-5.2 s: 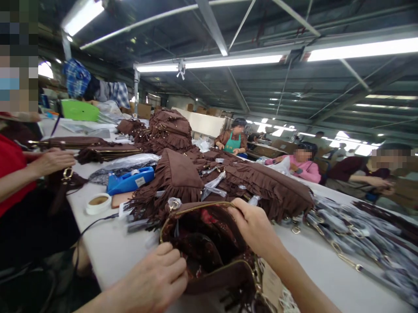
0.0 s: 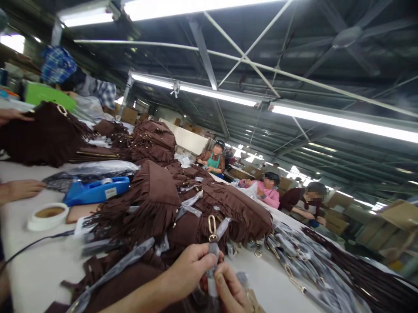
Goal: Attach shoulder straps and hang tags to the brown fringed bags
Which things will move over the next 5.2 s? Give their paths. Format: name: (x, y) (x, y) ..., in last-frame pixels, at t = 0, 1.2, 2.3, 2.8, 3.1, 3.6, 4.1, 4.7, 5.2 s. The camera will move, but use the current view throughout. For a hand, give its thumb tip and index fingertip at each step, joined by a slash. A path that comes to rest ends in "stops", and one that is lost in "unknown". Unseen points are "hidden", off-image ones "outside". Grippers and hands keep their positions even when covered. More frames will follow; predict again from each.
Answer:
brown fringed bag: (127, 283) (127, 283) (127, 283) outside outside outside outside outside outside
plastic-wrapped shoulder strap with gold clasps: (212, 265) (213, 284) outside outside outside outside stops
right hand: (215, 273)/(211, 281) (220, 265)/(223, 279) (282, 296)/(278, 295) unknown

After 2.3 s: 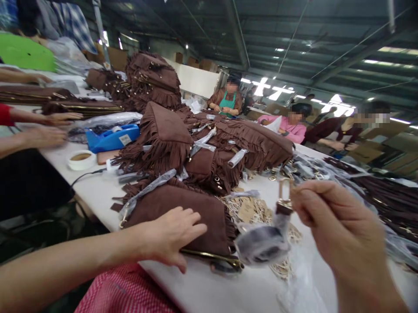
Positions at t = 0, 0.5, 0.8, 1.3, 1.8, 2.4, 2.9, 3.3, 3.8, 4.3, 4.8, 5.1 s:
brown fringed bag: (186, 222) (186, 228) (189, 227) (181, 216) (188, 221) (198, 220) (205, 219) (201, 224) (196, 218) (200, 216) (206, 214) (206, 213)
plastic-wrapped shoulder strap with gold clasps: (265, 242) (240, 264) (226, 276) (204, 296) (204, 296) (204, 296) (204, 296) (204, 296) (194, 299) (192, 234) hidden hidden
left hand: (193, 261)/(204, 234) (192, 207)/(192, 211) (196, 210)/(195, 211) (213, 219)/(210, 220) (212, 229)/(215, 231) (215, 225)/(235, 232) (199, 210)/(209, 218) (198, 219)/(203, 226) (196, 200)/(209, 197) (178, 184)/(200, 168) (178, 199)/(191, 190) (175, 199)/(191, 190)

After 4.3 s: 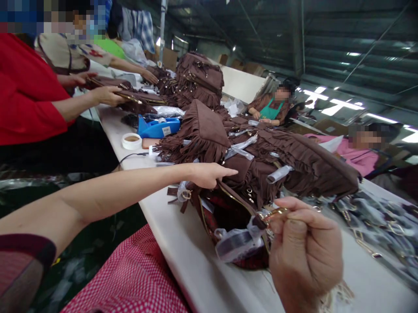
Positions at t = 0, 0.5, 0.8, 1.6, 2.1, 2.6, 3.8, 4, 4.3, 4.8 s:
plastic-wrapped shoulder strap with gold clasps: (238, 242) hidden hidden hidden hidden (228, 231) (228, 230) (228, 232) stops
left hand: (213, 183)/(238, 172) (206, 197)/(220, 192) (204, 196)/(220, 192) (204, 197)/(205, 201) (203, 204)/(200, 203) (212, 194)/(214, 201) (217, 203)/(220, 209) (218, 207)/(220, 212) (217, 210)/(218, 215) (214, 212)/(216, 214)
right hand: (301, 213)/(299, 221) (214, 213)/(211, 217) (218, 213)/(217, 222) (213, 207)/(210, 214) (212, 208)/(210, 215) (225, 200)/(222, 201) (225, 206)/(225, 207) (223, 208)/(227, 210) (221, 210)/(227, 214) (220, 213)/(225, 215)

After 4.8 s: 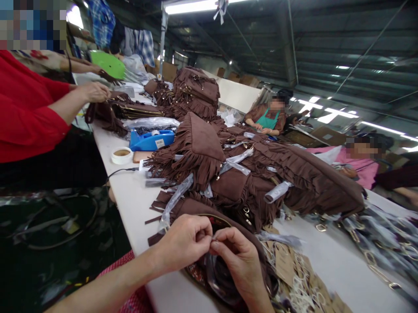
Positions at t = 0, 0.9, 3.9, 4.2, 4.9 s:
brown fringed bag: (216, 248) (216, 248) (218, 254) (221, 254) (208, 241)
left hand: (204, 242)/(206, 246) (210, 234)/(212, 237) (169, 224)/(172, 224) (170, 217)/(172, 220) outside
right hand: (211, 244)/(217, 246) (217, 236)/(214, 239) unknown

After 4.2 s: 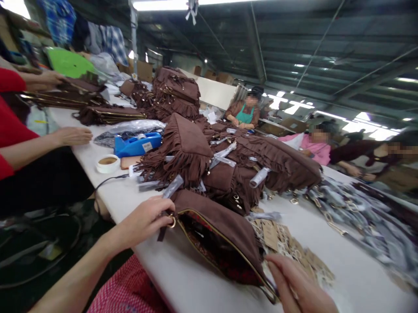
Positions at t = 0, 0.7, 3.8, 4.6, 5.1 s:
brown fringed bag: (219, 237) (207, 229) (200, 230) (187, 221) (189, 224)
left hand: (169, 215)/(171, 217) (251, 297)/(272, 302) (228, 235)/(236, 213) (191, 238)/(185, 251) (142, 223)/(146, 232)
right hand: (273, 269)/(265, 260) (282, 307)/(276, 293) (298, 213)/(290, 223) unknown

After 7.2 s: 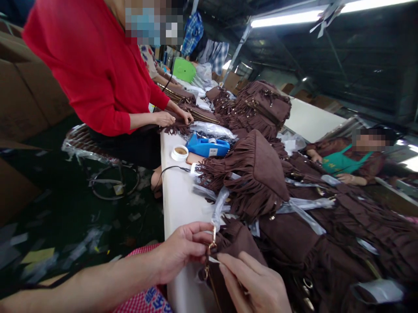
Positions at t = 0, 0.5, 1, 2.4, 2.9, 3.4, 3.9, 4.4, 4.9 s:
brown fringed bag: (235, 265) (241, 269) (243, 267) (242, 269) (242, 271) (241, 277) (237, 282) (237, 285) (233, 283)
kraft paper hang tag with white string: (235, 276) (243, 279) (252, 282) (245, 267) (247, 263) (246, 280) (244, 286) (245, 286) (238, 274)
left hand: (207, 260)/(215, 232) (216, 258)/(224, 228) (217, 261)/(226, 229) (225, 252)/(233, 227) (222, 268)/(227, 240) (220, 264)/(238, 248) (209, 271)/(222, 273) (210, 264)/(211, 272) (204, 247)/(205, 259)

